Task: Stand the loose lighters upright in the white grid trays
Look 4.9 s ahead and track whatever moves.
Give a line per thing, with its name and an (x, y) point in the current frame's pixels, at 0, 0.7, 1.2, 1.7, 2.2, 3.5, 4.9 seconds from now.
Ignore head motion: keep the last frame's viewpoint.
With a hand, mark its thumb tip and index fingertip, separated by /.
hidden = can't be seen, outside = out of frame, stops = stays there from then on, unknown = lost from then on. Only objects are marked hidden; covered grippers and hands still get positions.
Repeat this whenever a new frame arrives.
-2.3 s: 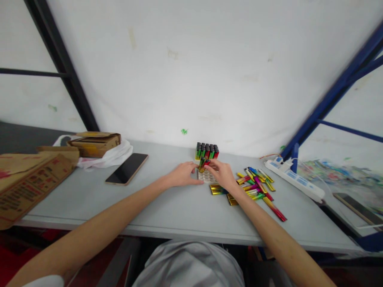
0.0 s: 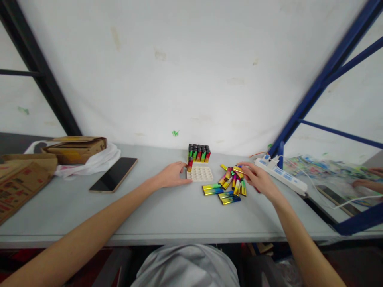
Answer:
red and gold lighter: (231, 179) (201, 166) (203, 169) (200, 170) (196, 171) stops
green and gold lighter: (210, 187) (210, 187) (210, 187) (210, 187) (210, 187) (210, 187) (214, 165)

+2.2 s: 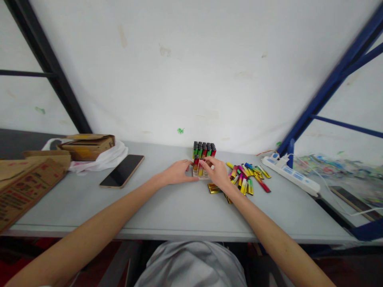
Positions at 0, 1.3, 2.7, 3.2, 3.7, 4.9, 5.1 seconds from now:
green and gold lighter: (213, 187) (213, 187) (220, 163) (215, 163) (203, 173) stops
blue and gold lighter: (215, 191) (215, 191) (215, 191) (215, 191) (215, 191) (215, 191) (212, 184)
right hand: (200, 162)/(201, 165) (221, 185)/(220, 182) (213, 159)/(219, 168) (209, 160)/(212, 167) (201, 171)/(206, 175) (217, 192)/(214, 186) (215, 187)/(215, 182)

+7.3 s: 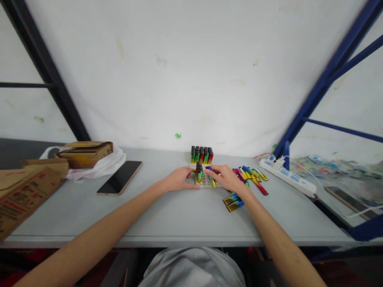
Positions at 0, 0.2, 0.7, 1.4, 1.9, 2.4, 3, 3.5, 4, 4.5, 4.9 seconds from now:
blue and gold lighter: (211, 177) (204, 177) (200, 178) (195, 179) stops
red and gold lighter: (228, 170) (228, 170) (228, 170) (229, 170) (221, 172) (219, 166) (218, 167) (211, 170) (204, 171) stops
right hand: (206, 171)/(211, 178) (204, 175)/(208, 181) (201, 179)/(209, 184) (230, 169)/(232, 165) (215, 165)/(215, 165) (214, 160)/(215, 167) (212, 165)/(217, 173) (207, 165)/(210, 172) (203, 171)/(205, 173) (219, 165)/(218, 165) (228, 167)/(229, 165)

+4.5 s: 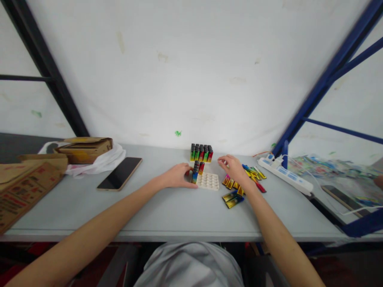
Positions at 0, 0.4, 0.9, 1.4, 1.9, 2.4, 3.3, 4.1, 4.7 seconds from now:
green and gold lighter: (227, 166) (226, 163) (221, 160) (217, 164) (217, 161) (205, 171) (201, 169) stops
magenta and gold lighter: (237, 171) (237, 171) (237, 171) (237, 171) (237, 171) (237, 171) (233, 167) (219, 159) (218, 166)
right hand: (219, 163)/(217, 163) (227, 165)/(228, 163) (220, 153)/(218, 156) (210, 160)/(216, 171) (211, 158)/(213, 166) (203, 167)/(209, 174) (227, 166)/(230, 168) (215, 157)/(215, 161) (212, 163)/(217, 171)

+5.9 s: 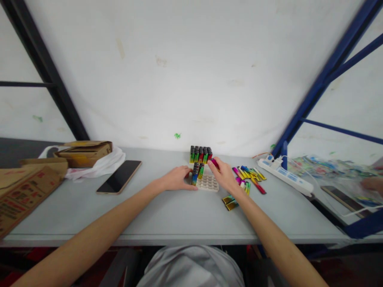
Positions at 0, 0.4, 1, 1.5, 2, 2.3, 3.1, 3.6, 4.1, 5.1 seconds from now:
magenta and gold lighter: (215, 164) (207, 176) (203, 174) (201, 174) (201, 174) (201, 174) (201, 174) (201, 174) hidden hidden
magenta and gold lighter: (236, 172) (236, 172) (236, 172) (236, 172) (232, 166) (220, 162) (213, 168) (206, 176) (202, 177) (200, 177)
right hand: (209, 162)/(212, 169) (203, 171)/(208, 179) (202, 173)/(206, 177) (209, 169)/(212, 172) (229, 167)/(230, 167) (216, 159)/(215, 166) (206, 165)/(210, 172) (203, 170)/(208, 177) (198, 179)/(205, 183) (241, 166)/(240, 164)

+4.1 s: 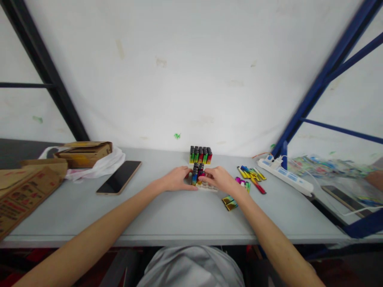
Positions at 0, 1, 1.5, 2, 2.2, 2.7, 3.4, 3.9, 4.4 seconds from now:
blue and gold lighter: (242, 172) (243, 172) (223, 160) (218, 164) (215, 167) (213, 167) (216, 171) (210, 170) (205, 178)
right hand: (199, 179)/(205, 183) (241, 166)/(240, 164) (217, 161)/(216, 155) (214, 160)/(212, 161) (213, 161)/(210, 162) (212, 161)/(209, 168) (214, 161)/(218, 175) (209, 168)/(207, 170) (205, 174)/(208, 173)

